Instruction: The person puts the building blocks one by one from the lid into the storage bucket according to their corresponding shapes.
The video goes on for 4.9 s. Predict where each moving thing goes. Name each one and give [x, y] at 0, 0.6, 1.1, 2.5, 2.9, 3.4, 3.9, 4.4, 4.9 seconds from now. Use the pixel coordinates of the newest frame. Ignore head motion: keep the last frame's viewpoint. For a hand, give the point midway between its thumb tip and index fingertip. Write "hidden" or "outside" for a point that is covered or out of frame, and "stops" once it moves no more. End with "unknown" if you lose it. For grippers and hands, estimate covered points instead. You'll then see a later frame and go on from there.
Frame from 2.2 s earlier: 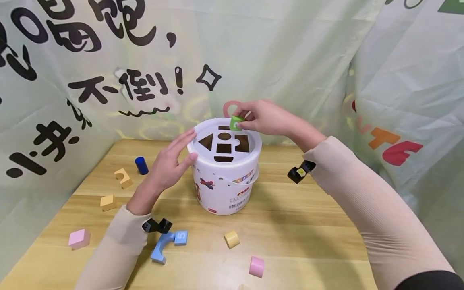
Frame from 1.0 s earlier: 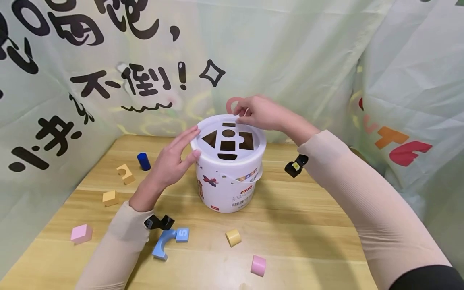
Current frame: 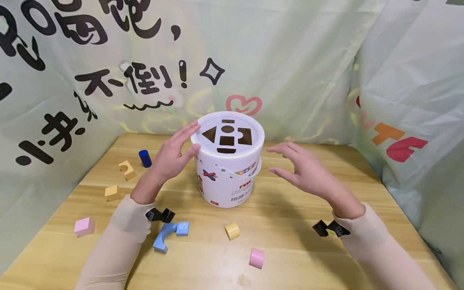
pink rounded block: [257, 258] [257, 258] [257, 258] [256, 258] [256, 259] [253, 247] [253, 235] [256, 215] [254, 201]
right hand: [273, 161] [269, 215] [264, 243] [259, 256] [260, 260] [258, 250] [257, 238] [260, 218] [256, 205]

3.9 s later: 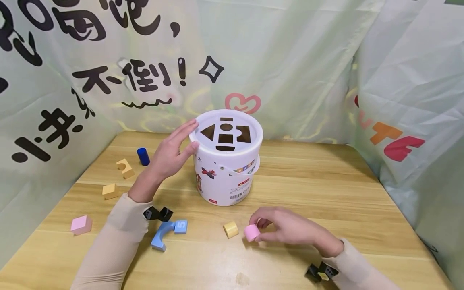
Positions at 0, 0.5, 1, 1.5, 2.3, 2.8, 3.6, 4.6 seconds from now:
pink rounded block: [252, 233] [255, 213] [253, 198] [251, 187] [244, 154] [235, 136] [224, 143] hidden
right hand: [256, 236] [259, 217] [255, 203] [252, 192] [244, 159] [235, 136] [225, 144] [243, 151]

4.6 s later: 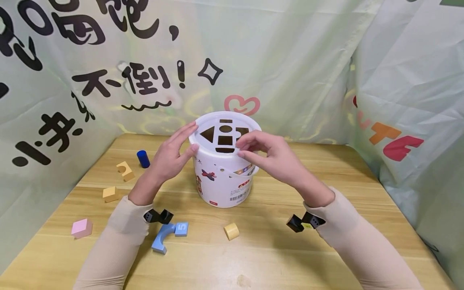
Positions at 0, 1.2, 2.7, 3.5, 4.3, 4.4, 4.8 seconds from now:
yellow half-cylinder block: [231, 231] [231, 231] [233, 235] [235, 237] [237, 226] [237, 226] [237, 217]
right hand: [242, 152] [239, 214] [234, 239] [236, 245] [234, 237] [234, 235] [236, 224]

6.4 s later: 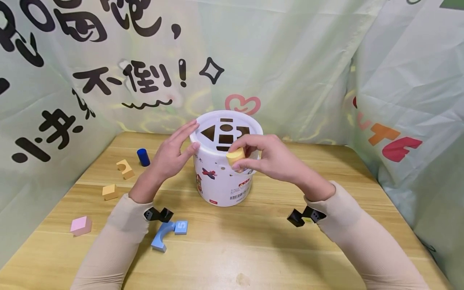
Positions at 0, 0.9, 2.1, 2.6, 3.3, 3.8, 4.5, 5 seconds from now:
yellow half-cylinder block: [236, 157] [226, 140] hidden hidden hidden hidden hidden hidden
right hand: [236, 163] [225, 144] [244, 135] [252, 135] [252, 133] [251, 135] stops

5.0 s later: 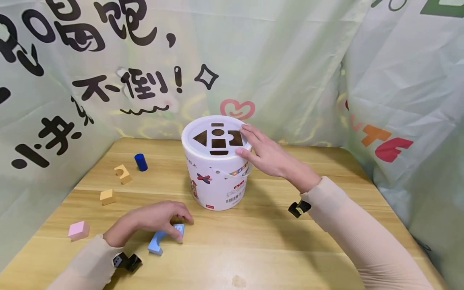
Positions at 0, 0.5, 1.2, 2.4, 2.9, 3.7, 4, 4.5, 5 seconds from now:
light blue number 5 block: [178, 230] [178, 230] [180, 219] [166, 178] [172, 150] [204, 115] [212, 112] [218, 120] hidden
left hand: [191, 234] [189, 236] [186, 224] [172, 182] [179, 153] [211, 115] [218, 111] [224, 120] [224, 119]

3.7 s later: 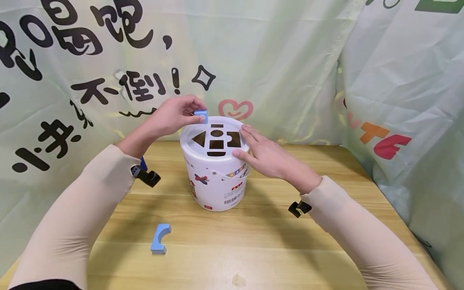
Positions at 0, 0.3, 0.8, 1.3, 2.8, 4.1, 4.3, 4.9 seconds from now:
light blue number 5 block: [201, 116] [209, 113] [216, 120] hidden hidden hidden hidden hidden
left hand: [208, 116] [215, 112] [222, 120] [222, 120] [181, 152] [171, 234] [167, 242] [168, 235]

